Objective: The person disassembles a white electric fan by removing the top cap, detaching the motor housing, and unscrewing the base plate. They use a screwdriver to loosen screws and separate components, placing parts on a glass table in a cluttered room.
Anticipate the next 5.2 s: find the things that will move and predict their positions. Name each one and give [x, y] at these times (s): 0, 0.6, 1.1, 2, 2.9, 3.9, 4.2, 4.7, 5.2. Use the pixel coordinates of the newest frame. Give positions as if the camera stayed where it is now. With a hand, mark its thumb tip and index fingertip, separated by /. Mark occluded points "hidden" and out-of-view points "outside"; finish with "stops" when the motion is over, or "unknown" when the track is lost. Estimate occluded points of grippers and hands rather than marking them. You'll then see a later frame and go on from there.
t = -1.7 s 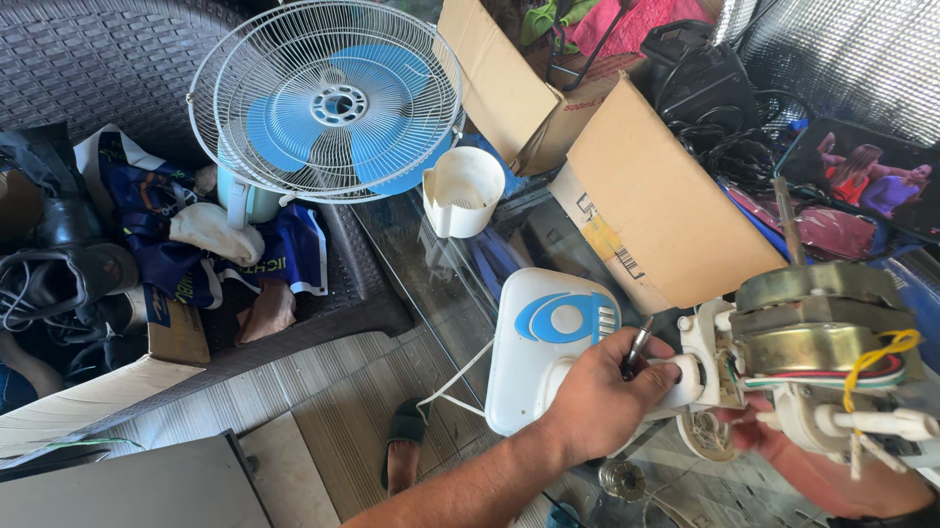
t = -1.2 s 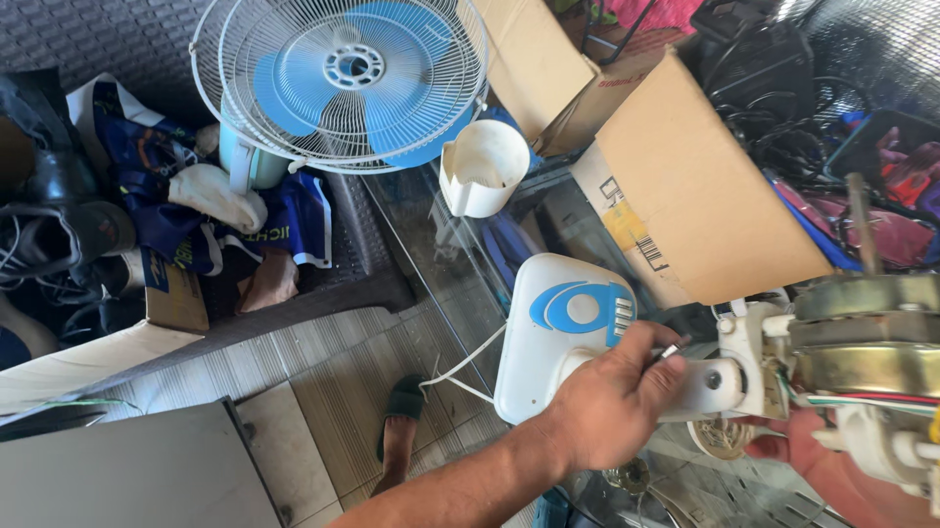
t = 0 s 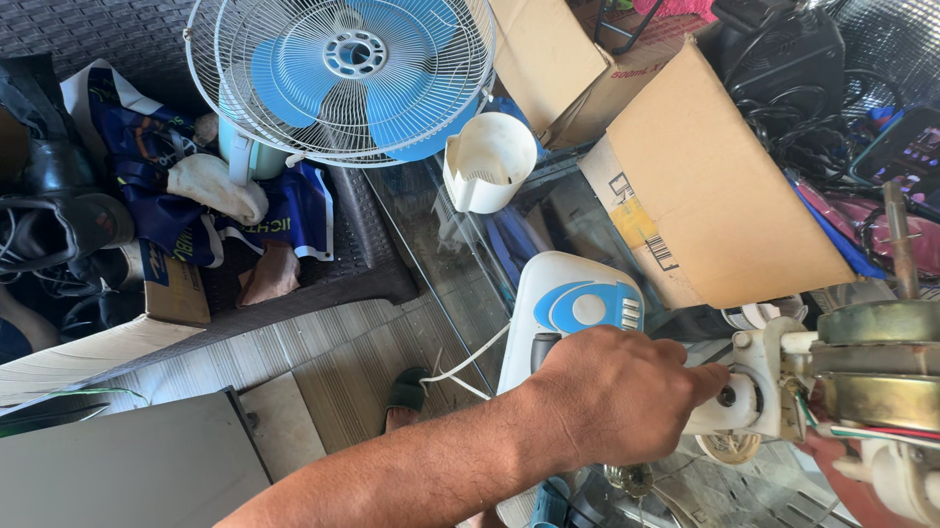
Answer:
white electric fan body with motor and base: [737, 393] [736, 391] [737, 391] [732, 389] [729, 390] [695, 385] [669, 397] [663, 412] [662, 405]
red and black screwdriver: [545, 349] [543, 342] [547, 342] [541, 344] [541, 354] [658, 372] [614, 505] [610, 506] [607, 483]
left hand: [665, 410]/[719, 375] [662, 408]/[713, 374] [663, 406]/[713, 371] [665, 406]/[713, 370] [668, 411]/[711, 374] [703, 392]/[679, 373] [681, 376]/[678, 363] [666, 372]/[664, 350] [655, 370]/[639, 341]
right hand: [835, 397]/[783, 376] [815, 387]/[775, 372] [814, 386]/[778, 377] [835, 377]/[769, 375] [795, 415]/[780, 370] [750, 393]/[713, 388] [699, 390]/[693, 363] [700, 409]/[684, 387] [691, 405]/[695, 391]

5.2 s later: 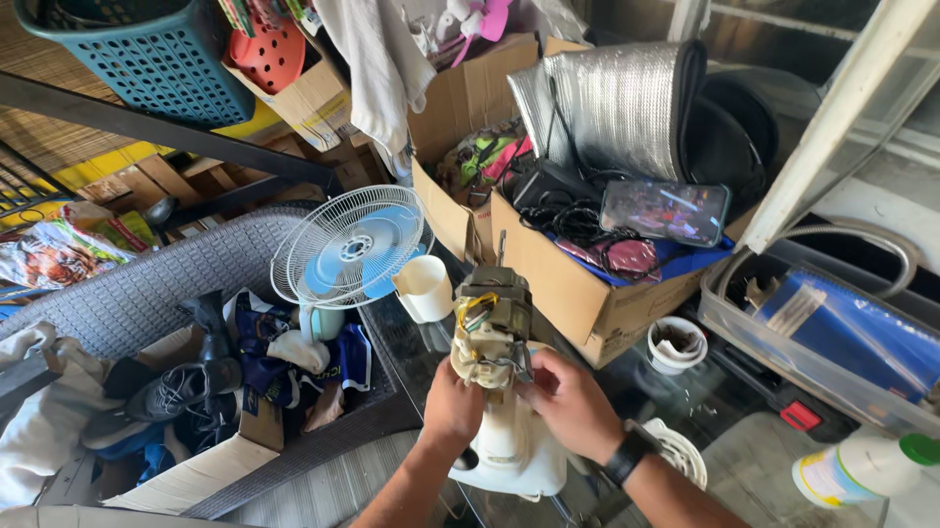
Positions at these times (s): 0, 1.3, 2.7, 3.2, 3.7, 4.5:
white electric fan body with motor and base: [499, 393] [497, 387] [472, 381] [427, 361] [438, 363] [463, 381]
red and black screwdriver: [464, 458] hidden hidden [437, 408] [430, 407] [453, 415]
left hand: [477, 364]/[479, 352] [481, 355]/[486, 348] [466, 339]/[481, 338] [418, 332]/[450, 337] [423, 322]/[451, 332] [450, 344]/[461, 361]
right hand: [519, 389]/[527, 380] [546, 384]/[535, 365] [462, 399]/[495, 363] [419, 392]/[458, 374] [433, 387]/[462, 364] [457, 399]/[480, 357]

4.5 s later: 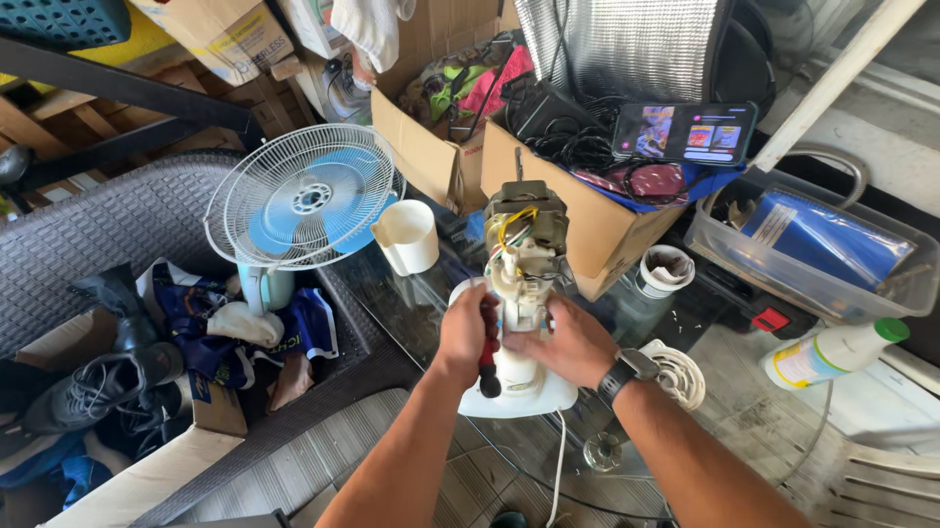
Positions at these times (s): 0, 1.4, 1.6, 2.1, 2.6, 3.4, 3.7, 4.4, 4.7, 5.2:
white electric fan body with motor and base: [520, 320] [510, 309] [510, 309] [510, 309] [510, 309] [510, 309] [510, 309] [512, 320] [511, 325] [511, 300]
red and black screwdriver: [488, 359] [609, 447] [602, 447] [592, 456] [598, 446] [610, 380] [617, 384] [615, 376] [610, 405] [671, 416]
left hand: [476, 288]/[489, 305] [589, 384]/[602, 400] [575, 391]/[594, 407] [558, 409]/[577, 421] [570, 403]/[588, 417] [565, 379]/[556, 373] [531, 367]/[481, 348] [531, 309]/[502, 293] [520, 289]/[533, 295] [467, 252]/[510, 276]
right hand: [507, 341]/[521, 296] [641, 380]/[641, 373] [659, 327]/[663, 328] [686, 312]/[688, 315] [686, 315]/[689, 302] [605, 403]/[593, 376] [616, 403]/[603, 376] [599, 390]/[604, 365] [595, 411]/[608, 391] [644, 395]/[654, 389]

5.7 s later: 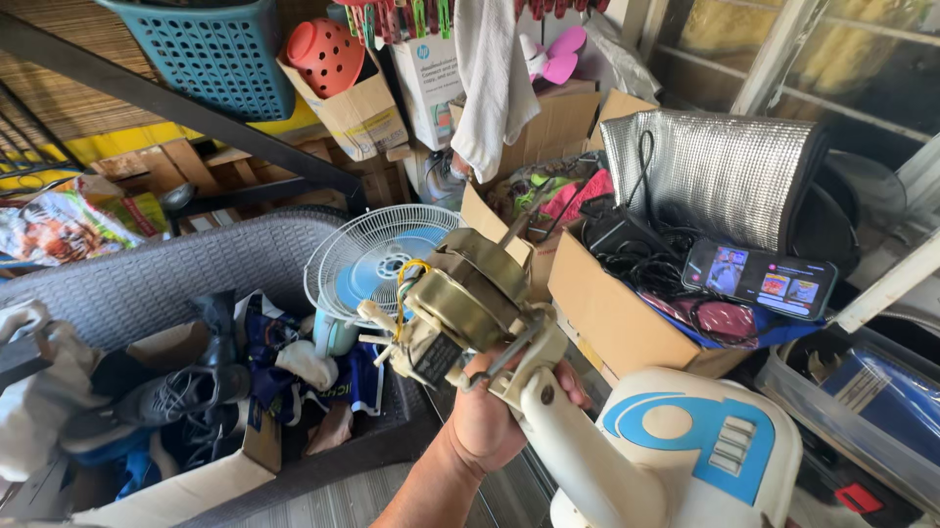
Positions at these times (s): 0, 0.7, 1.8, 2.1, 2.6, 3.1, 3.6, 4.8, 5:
white electric fan body with motor and base: [551, 403] [505, 389] [425, 335] [446, 344] [478, 323] [502, 324] [526, 362] [532, 375] [528, 369]
red and black screwdriver: [672, 505] [546, 350] [639, 357] [635, 351] [635, 349] [663, 366] [711, 446] [631, 487] [625, 481]
left hand: [508, 339]/[565, 382] [511, 347]/[533, 356] [416, 286]/[461, 335] [449, 289]/[494, 326] [493, 265]/[517, 293] [504, 269]/[536, 291] [533, 341]/[551, 334] [494, 278]/[521, 280] [502, 264]/[536, 273]
right hand: [732, 499]/[760, 472] [570, 364]/[571, 325] [607, 363]/[613, 327] [594, 354]/[607, 325] [592, 345]/[609, 324] [627, 358]/[641, 338] [704, 455]/[697, 394] [623, 520]/[658, 480] [617, 507]/[653, 471]

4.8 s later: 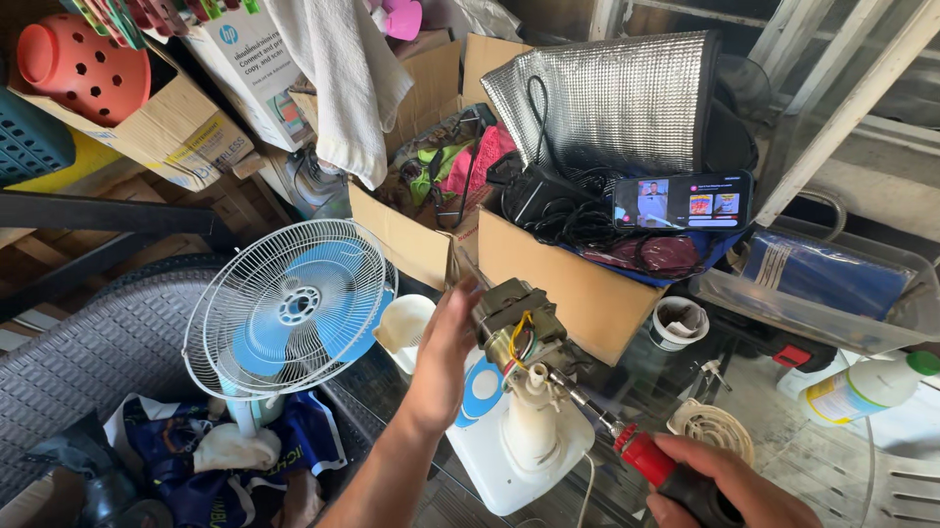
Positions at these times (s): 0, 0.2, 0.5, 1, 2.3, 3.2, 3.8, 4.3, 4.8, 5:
white electric fan body with motor and base: [526, 396] [521, 393] [521, 388] [565, 377] [595, 383] [564, 379] [566, 365] [567, 348] stops
red and black screwdriver: [649, 458] [645, 457] [723, 468] [799, 523] [844, 339] [730, 357] [727, 391] [797, 331] [731, 322] [731, 322]
left hand: [447, 306]/[471, 287] [450, 286]/[485, 275] [518, 401]/[515, 351] [589, 380]/[582, 359] [532, 328]/[571, 333] [499, 314]/[554, 312] [472, 320]/[529, 316] [488, 315]/[474, 274] stops
right hand: [654, 495]/[670, 441] [646, 486]/[666, 436] [731, 506]/[747, 465] outside/[804, 490] [930, 334]/[913, 301] [794, 357]/[753, 354] [793, 389]/[756, 386] [808, 290]/[786, 281] [700, 282]/[689, 213] [696, 280]/[685, 215]

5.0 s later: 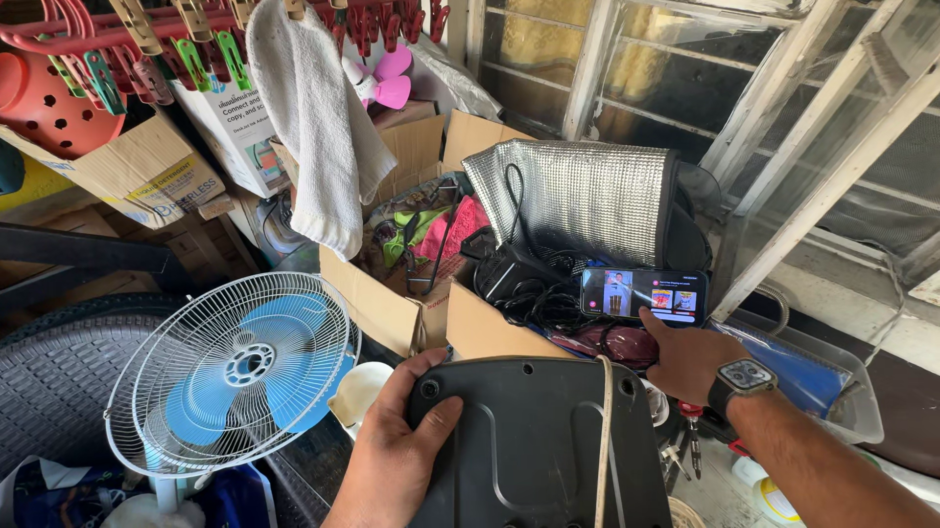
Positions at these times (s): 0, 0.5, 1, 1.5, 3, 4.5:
white electric fan body with motor and base: [532, 444] [536, 445] [519, 494] [541, 512] [545, 431] [516, 433]
red and black screwdriver: [690, 418] [786, 341] [490, 394] hidden [497, 329] [586, 390]
left hand: [460, 404]/[448, 355] [468, 425]/[454, 357] [486, 441]/[482, 371] [504, 418]/[495, 361] [484, 367]/[492, 348] [502, 403]/[492, 364]
right hand: [658, 373]/[647, 307] [712, 341]/[733, 274] [468, 400]/[451, 332] [479, 397]/[435, 302] [501, 337]/[451, 299] [531, 388]/[557, 361]

